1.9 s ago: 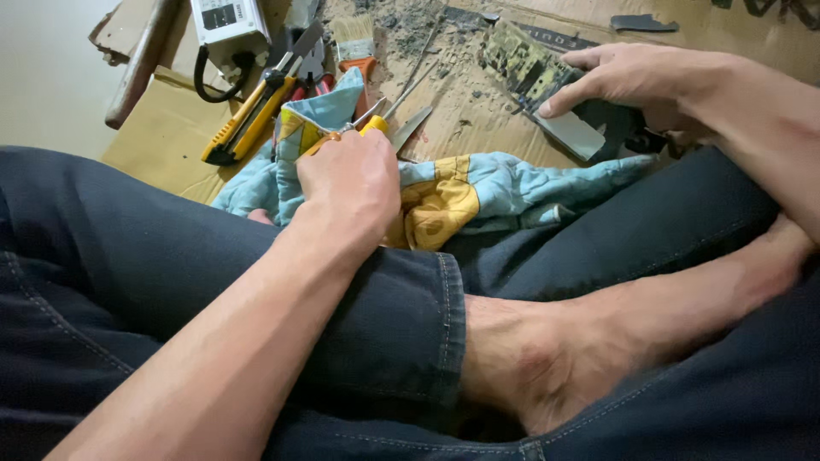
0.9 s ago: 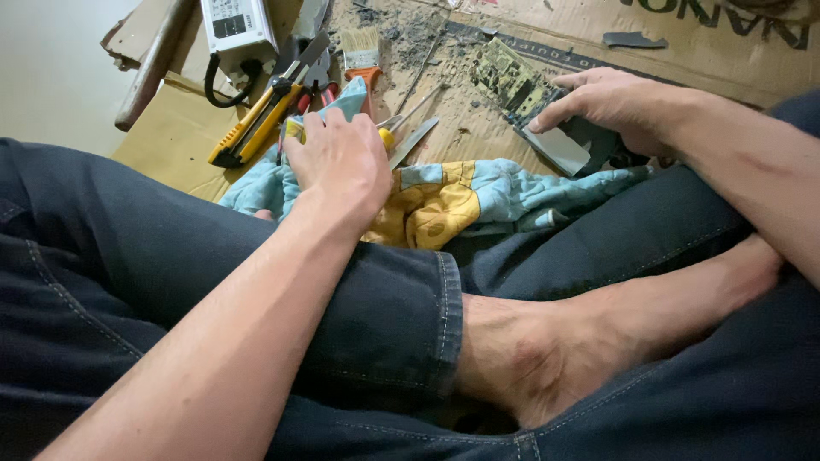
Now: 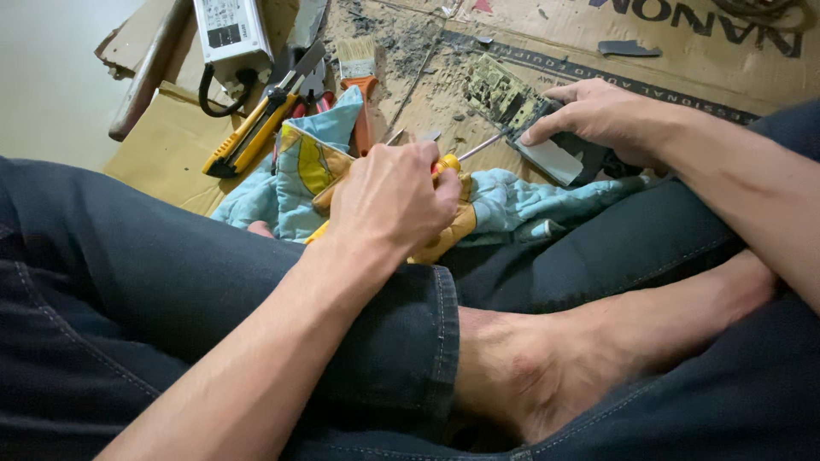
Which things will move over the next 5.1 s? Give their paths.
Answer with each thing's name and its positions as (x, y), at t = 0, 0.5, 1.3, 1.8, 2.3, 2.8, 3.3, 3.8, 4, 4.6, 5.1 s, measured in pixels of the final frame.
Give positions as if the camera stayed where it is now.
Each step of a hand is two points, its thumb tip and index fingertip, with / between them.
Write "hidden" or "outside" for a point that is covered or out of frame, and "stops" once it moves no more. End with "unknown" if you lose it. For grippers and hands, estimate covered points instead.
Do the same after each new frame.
circuit board in gray metal casing: (533, 119) (526, 123) (531, 122) (536, 118) (528, 116) (513, 119) (517, 126) (514, 132) (515, 130) (517, 133) (518, 139)
red and yellow screwdriver: (448, 163) (457, 170) (459, 173) (427, 147) (428, 149) (364, 140) (365, 139) (372, 140) (369, 141) (358, 139) (350, 139)
amber-handled flathead screwdriver: (364, 159) (364, 159) (364, 159) (364, 159) hidden hidden hidden hidden hidden (394, 174) (385, 170)
left hand: (443, 168)/(428, 182) (452, 178)/(443, 208) (457, 168)/(447, 193) (439, 140)/(438, 185) (429, 148)/(416, 173) (378, 181)/(375, 168) (378, 183)/(377, 166) (349, 135)/(350, 139) (355, 166)/(350, 150) (359, 181)/(354, 161) (359, 167)/(357, 168)
right hand: (522, 144)/(540, 94) (516, 150)/(532, 86) (518, 148)/(539, 85) (516, 140)/(537, 91) (500, 151)/(538, 101) (517, 157)/(533, 98) (536, 157)/(538, 79) (519, 164)/(526, 90) (518, 166)/(525, 91) (517, 166)/(523, 94) (524, 173)/(510, 98)

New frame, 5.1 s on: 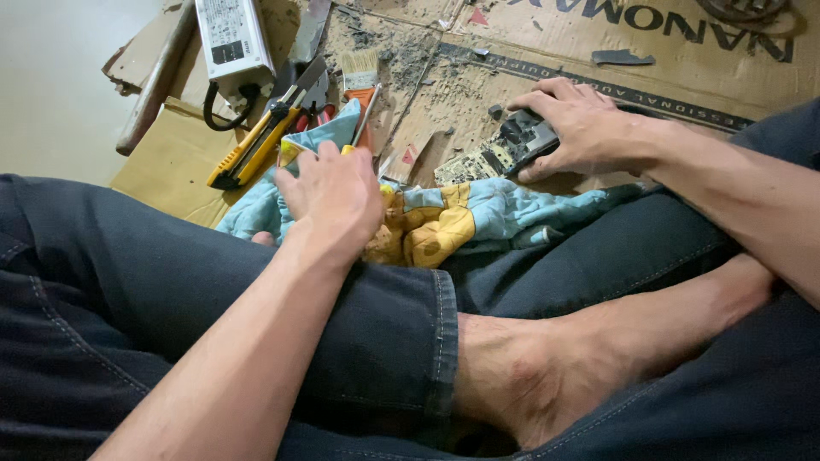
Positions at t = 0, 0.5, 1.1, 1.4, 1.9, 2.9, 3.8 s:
circuit board in gray metal casing: (515, 147) (511, 150) (507, 149) (506, 149) (508, 147) (500, 146) (502, 137)
amber-handled flathead screwdriver: (384, 181) (465, 187) (461, 195) (464, 197) (475, 195) (460, 195) (465, 193)
left hand: (359, 177)/(357, 178) (464, 192)/(462, 200) (464, 206)/(459, 202) (454, 211)/(457, 215) (472, 196)/(470, 210) (463, 189)/(479, 202) (471, 183)/(467, 184)
right hand: (521, 180)/(506, 107) (512, 187)/(502, 112) (502, 182)/(500, 112) (500, 182)/(500, 114) (504, 180)/(502, 116) (489, 174)/(512, 115) (488, 173)/(516, 116)

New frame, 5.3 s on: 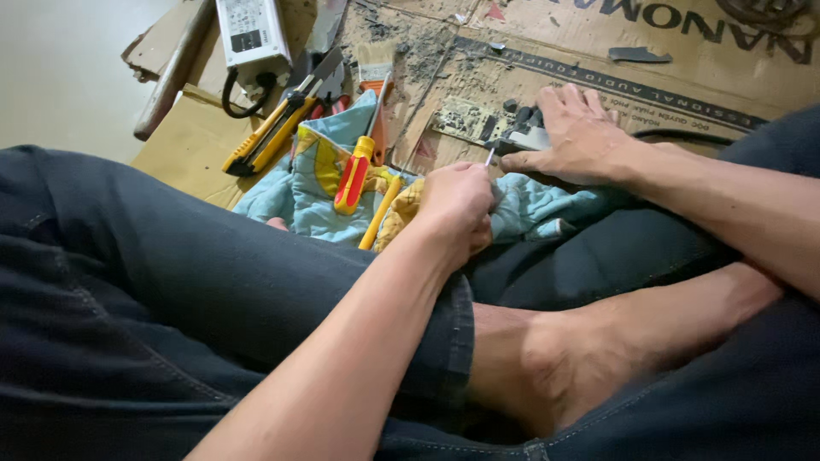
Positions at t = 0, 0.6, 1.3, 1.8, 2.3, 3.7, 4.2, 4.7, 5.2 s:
amber-handled flathead screwdriver: (484, 170) (482, 167) (489, 162) (479, 168) (482, 177) (484, 161) (488, 162) (479, 159) (474, 155)
left hand: (477, 183)/(490, 184) (478, 171)/(475, 177) (486, 182)/(500, 175) (475, 177)/(484, 188) (478, 177)/(489, 194) (480, 168)/(491, 163) (485, 171)/(493, 179) (480, 165)/(494, 151) (469, 163)/(475, 159)
right hand: (502, 166)/(534, 113) (503, 165)/(536, 112) (509, 164)/(538, 115) (503, 166)/(535, 115) (500, 170)/(536, 117) (499, 163)/(528, 113) (493, 159)/(528, 135) (493, 161)/(524, 140) (514, 109)/(549, 125)

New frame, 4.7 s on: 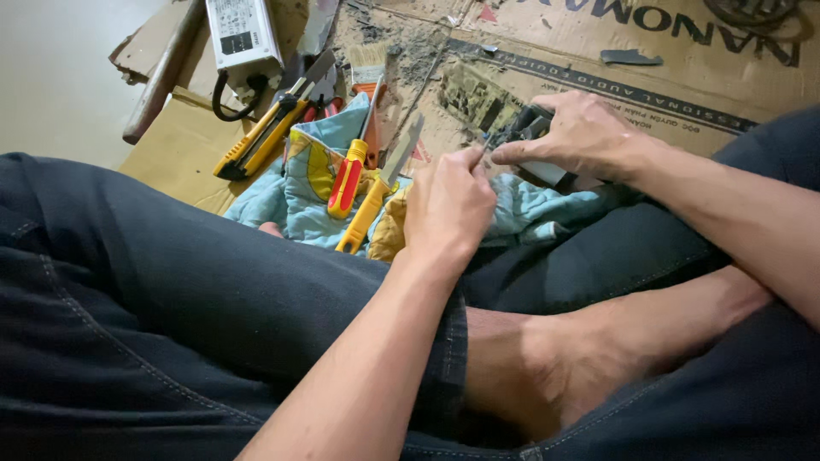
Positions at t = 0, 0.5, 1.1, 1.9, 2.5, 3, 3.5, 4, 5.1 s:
circuit board in gray metal casing: (515, 128) (521, 137) (517, 126) (520, 120) (516, 106) (504, 126) (501, 125) (500, 122) (502, 105)
amber-handled flathead screwdriver: (475, 160) (469, 156) (477, 177) stops
red and black pliers: (324, 105) (324, 105) (324, 105) (324, 105) (309, 109) (397, 115) (410, 138) (416, 140) (413, 128)
left hand: (477, 166)/(490, 153) (466, 164)/(471, 161) (369, 157)/(361, 141) (350, 118)/(297, 106) (305, 126)/(280, 126) (368, 130)/(378, 100) (377, 144)/(389, 130) (406, 143)/(393, 136) (389, 157)/(390, 131)
right hand: (490, 163)/(520, 141) (510, 110)/(545, 126) (499, 147)/(510, 121) (519, 157)/(547, 102) (503, 138)/(531, 86) (492, 148)/(507, 97) (491, 142)/(508, 98) (483, 144)/(514, 95) (484, 129)/(529, 75)

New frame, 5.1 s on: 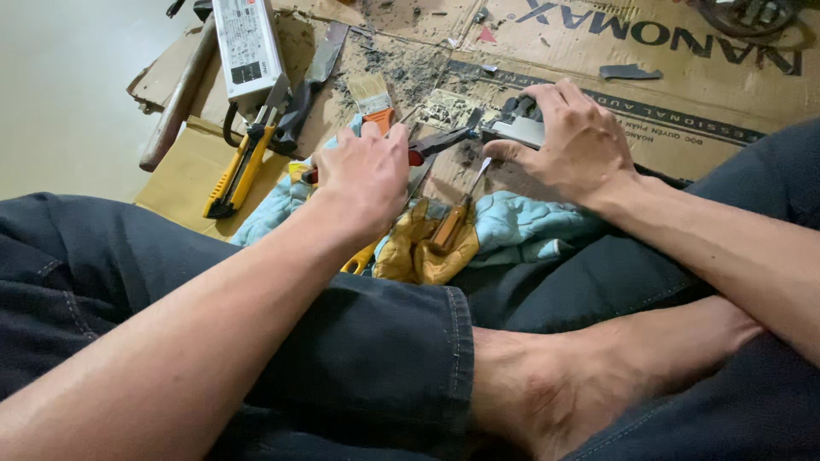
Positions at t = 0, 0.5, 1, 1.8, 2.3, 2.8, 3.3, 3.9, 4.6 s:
circuit board in gray metal casing: (500, 123) (496, 138) (496, 136) (492, 130) (530, 107) (542, 83) (529, 131) (546, 168) (509, 181)
red and black pliers: (413, 150) (415, 157) (422, 153) (420, 153) (422, 168) (453, 130) (427, 148) stops
left hand: (390, 177)/(391, 152) (395, 175)/(401, 133) (404, 155)/(383, 143) (408, 154)/(387, 158) (399, 184)/(396, 174) (505, 119)/(476, 102) (480, 121)/(491, 60) (497, 141)/(481, 132) (483, 200)/(477, 184)
right hand: (483, 147)/(525, 92) (482, 173)/(504, 103) (473, 176)/(508, 101) (466, 174)/(505, 92) (514, 121)/(560, 90) (533, 111)/(549, 97) (516, 141)/(528, 148) (588, 116)/(589, 112) (522, 152)/(532, 141)

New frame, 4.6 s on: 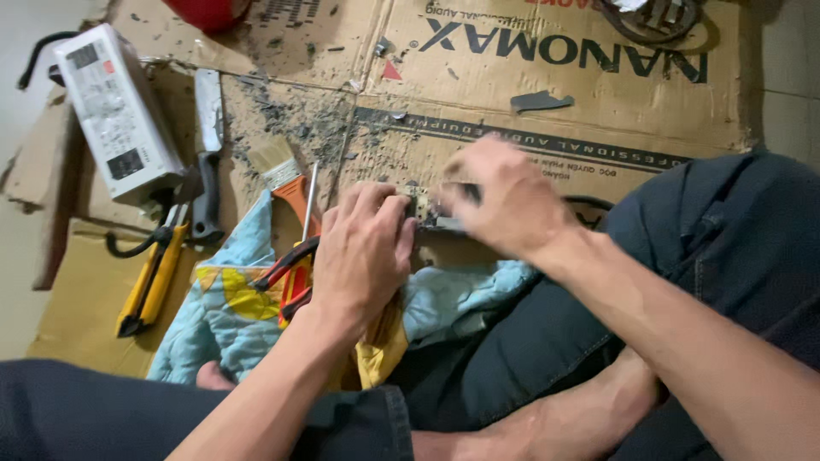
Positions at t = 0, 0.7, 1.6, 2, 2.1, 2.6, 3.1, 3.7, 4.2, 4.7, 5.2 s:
circuit board in gray metal casing: (436, 207) (449, 184) (448, 169) (448, 168) (448, 167) (447, 155) (455, 134) (453, 117) (447, 112) stops
red and black pliers: (311, 259) (311, 259) (311, 259) (311, 259) (311, 259) (342, 185) (364, 187) (373, 199) (375, 195) (366, 187) (370, 189)
left hand: (412, 227)/(406, 210) (423, 210)/(423, 202) (414, 193)/(418, 179) (420, 196)/(420, 176) (418, 193)/(419, 176) (328, 215)/(316, 182) (348, 215)/(336, 201) (379, 230)/(367, 238) (389, 216)/(382, 233) (345, 208)/(350, 194) (361, 211)/(359, 208)
right hand: (443, 181)/(455, 168) (460, 212)/(462, 160) (446, 194)/(463, 144) (448, 192)/(458, 142) (446, 190)/(460, 143) (441, 186)/(463, 135) (447, 169)/(484, 123) (460, 164)/(492, 104) (448, 161)/(489, 101) (447, 165)/(481, 107) (443, 171)/(480, 120)

